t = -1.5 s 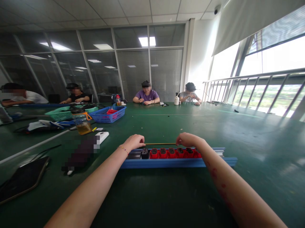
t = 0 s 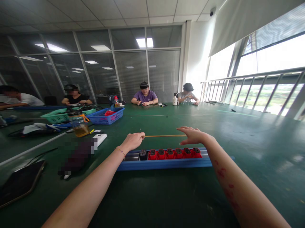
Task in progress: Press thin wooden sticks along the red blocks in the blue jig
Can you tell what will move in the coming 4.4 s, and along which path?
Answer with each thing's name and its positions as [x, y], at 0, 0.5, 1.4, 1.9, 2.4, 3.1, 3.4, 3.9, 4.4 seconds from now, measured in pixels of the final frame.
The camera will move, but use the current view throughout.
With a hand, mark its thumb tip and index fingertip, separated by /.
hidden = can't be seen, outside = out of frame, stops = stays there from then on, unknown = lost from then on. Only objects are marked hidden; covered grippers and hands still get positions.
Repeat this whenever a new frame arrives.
thin wooden stick: [165, 136] [168, 135] [167, 148] [167, 149] [168, 149] [166, 149] [168, 147] [167, 140] [164, 132]
thin wooden stick: [165, 136] [168, 136] [167, 149] stops
thin wooden stick: [165, 136] [168, 136] [167, 149] stops
left hand: [141, 137]/[143, 140] [144, 137]/[147, 139] [139, 152]/[145, 149] [138, 154]/[147, 151] [139, 153]/[147, 151] [139, 150]/[142, 150] [141, 145]/[143, 146] [139, 131]/[139, 132] [137, 125]/[138, 125]
right hand: [182, 144]/[177, 128] [190, 140]/[191, 141] [198, 151]/[192, 148] [196, 154]/[189, 148] [197, 156]/[190, 149] [192, 150]/[188, 147] [191, 151]/[189, 148] [192, 144]/[187, 137] [197, 149]/[191, 147]

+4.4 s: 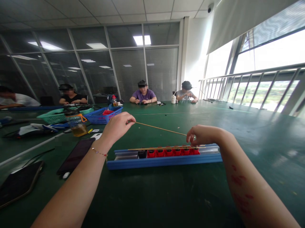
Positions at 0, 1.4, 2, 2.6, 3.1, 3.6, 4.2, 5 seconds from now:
thin wooden stick: [162, 129] [162, 140] [161, 143] [161, 143] [161, 143] [161, 143] [160, 142] [158, 138]
thin wooden stick: [165, 148] [163, 144] [161, 141] [161, 142] [161, 142] [161, 142] [159, 142] [158, 138]
thin wooden stick: [165, 148] [165, 148] [165, 148] [165, 148] [161, 147] [161, 141] [160, 141] [159, 138]
left hand: [135, 123]/[136, 123] [141, 142]/[142, 143] [141, 143]/[142, 143] [141, 142]/[142, 143] [141, 142]/[143, 143] [139, 138]/[140, 139] [142, 143]/[143, 141] [137, 142]/[139, 142]
right hand: [195, 146]/[189, 144] [198, 139]/[194, 139] [184, 143]/[177, 143] [187, 150]/[184, 147] [187, 145]/[184, 146] [186, 141]/[184, 143] [174, 143]/[170, 142] [177, 137]/[174, 137]

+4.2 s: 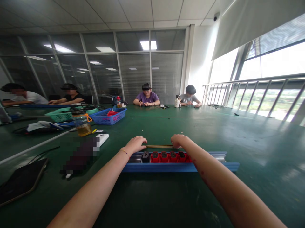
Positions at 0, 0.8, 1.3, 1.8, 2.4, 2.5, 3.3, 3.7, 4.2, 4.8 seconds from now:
thin wooden stick: [165, 147] [163, 142] [169, 137] [171, 135] [173, 151] [173, 151] [173, 152] [174, 151] [173, 140] [168, 143]
thin wooden stick: [165, 146] [163, 142] [169, 137] [170, 135] [172, 151] stops
thin wooden stick: [165, 146] [164, 142] [168, 138] [169, 136] [171, 152] stops
left hand: [146, 147]/[147, 144] [142, 145]/[144, 146] [147, 137]/[147, 139] [145, 135]/[145, 138] [148, 153]/[145, 153] [148, 154]/[146, 154] [147, 153]/[143, 155] [147, 151]/[144, 152] [144, 135]/[144, 135] [145, 141]/[145, 141]
right hand: [180, 148]/[175, 147] [183, 143]/[180, 142] [191, 141]/[185, 141] unknown

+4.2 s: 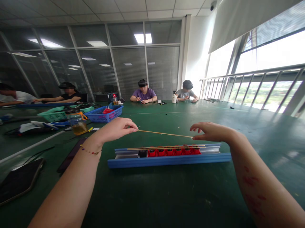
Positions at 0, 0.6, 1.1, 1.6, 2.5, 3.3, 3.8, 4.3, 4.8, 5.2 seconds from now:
thin wooden stick: [165, 134] [163, 137] [162, 140] stops
thin wooden stick: [166, 147] [166, 147] [166, 146] [166, 141] [161, 140] stops
thin wooden stick: [166, 148] [166, 148] [166, 148] [166, 148] [166, 148] [166, 148] [165, 147] [166, 136] [161, 140] [162, 141]
left hand: [138, 130]/[138, 131] [141, 137]/[141, 137] [140, 143]/[140, 143] [139, 143]/[140, 143] [142, 143]/[141, 143] [141, 143]/[142, 143] [141, 143]/[142, 143] [139, 141]/[141, 141] [142, 138]/[142, 137] [141, 144]/[141, 141]
right hand: [194, 139]/[190, 132] [190, 143]/[185, 144] [188, 143]/[187, 147] [194, 132]/[193, 134] [184, 141]/[177, 141] [193, 145]/[189, 144] [184, 147]/[183, 148] [194, 134]/[193, 135] [176, 139]/[174, 139] [175, 142]/[172, 141]

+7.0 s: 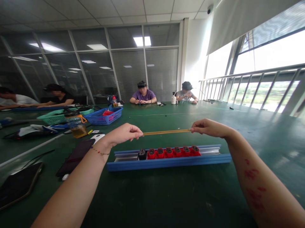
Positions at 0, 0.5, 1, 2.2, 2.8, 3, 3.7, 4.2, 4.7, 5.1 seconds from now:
thin wooden stick: [166, 132] [167, 146] [167, 147] [166, 148] [166, 144] [165, 139] [162, 142] [161, 143] stops
thin wooden stick: [166, 132] [167, 147] [167, 147] [166, 149] [166, 149] [166, 149] [165, 149] [162, 146] [161, 144] [159, 143]
thin wooden stick: [166, 133] [167, 148] [167, 149] stops
left hand: [143, 135]/[143, 137] [145, 149]/[142, 149] [146, 150]/[144, 148] [141, 150]/[137, 152] [143, 143]/[142, 144] [142, 135]/[141, 136] [138, 144]/[139, 144] [139, 145]/[140, 146] [140, 144]/[140, 145] [142, 146]/[140, 146]
right hand: [192, 131]/[193, 135] [192, 147]/[195, 146] [192, 149]/[195, 147] [190, 146]/[187, 144] [190, 146]/[187, 147] [190, 142]/[187, 142] [186, 149]/[183, 149] [188, 141]/[186, 143] [189, 139]/[186, 141] [175, 144]/[172, 143]

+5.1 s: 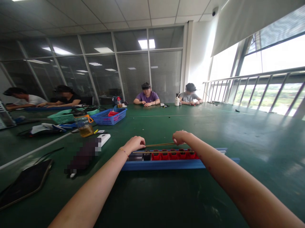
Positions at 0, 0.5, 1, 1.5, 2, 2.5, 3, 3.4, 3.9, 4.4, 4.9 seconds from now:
thin wooden stick: [164, 145] [164, 145] [164, 145] [164, 145] [164, 145] [163, 145] [164, 132] [168, 135] [172, 139] [173, 149] [173, 149]
thin wooden stick: [164, 144] [166, 144] [166, 144] [166, 144] [164, 144] [163, 145] [164, 132] [168, 135] [172, 140] [173, 150] [173, 150]
thin wooden stick: [168, 151] [168, 151] [169, 151] [167, 141] [165, 144] [164, 145] [164, 132] [168, 137] [171, 140] [172, 151] [172, 151]
left hand: [147, 147]/[145, 146] [144, 145]/[145, 146] [145, 145]/[145, 146] [145, 144]/[145, 146] [145, 146]/[144, 145] [140, 146]/[144, 146] [143, 136]/[145, 136] [148, 134]/[147, 138] [152, 138]/[150, 142] [149, 150]/[148, 149] [151, 150]/[149, 151]
right hand: [180, 145]/[177, 145] [185, 145]/[183, 145] [190, 150]/[189, 152] [191, 138]/[192, 141] [178, 145]/[176, 144] [185, 147]/[180, 145] [187, 133]/[183, 132] [192, 139]/[187, 137] [197, 140]/[198, 145] [197, 150]/[195, 150] [197, 149]/[196, 151]

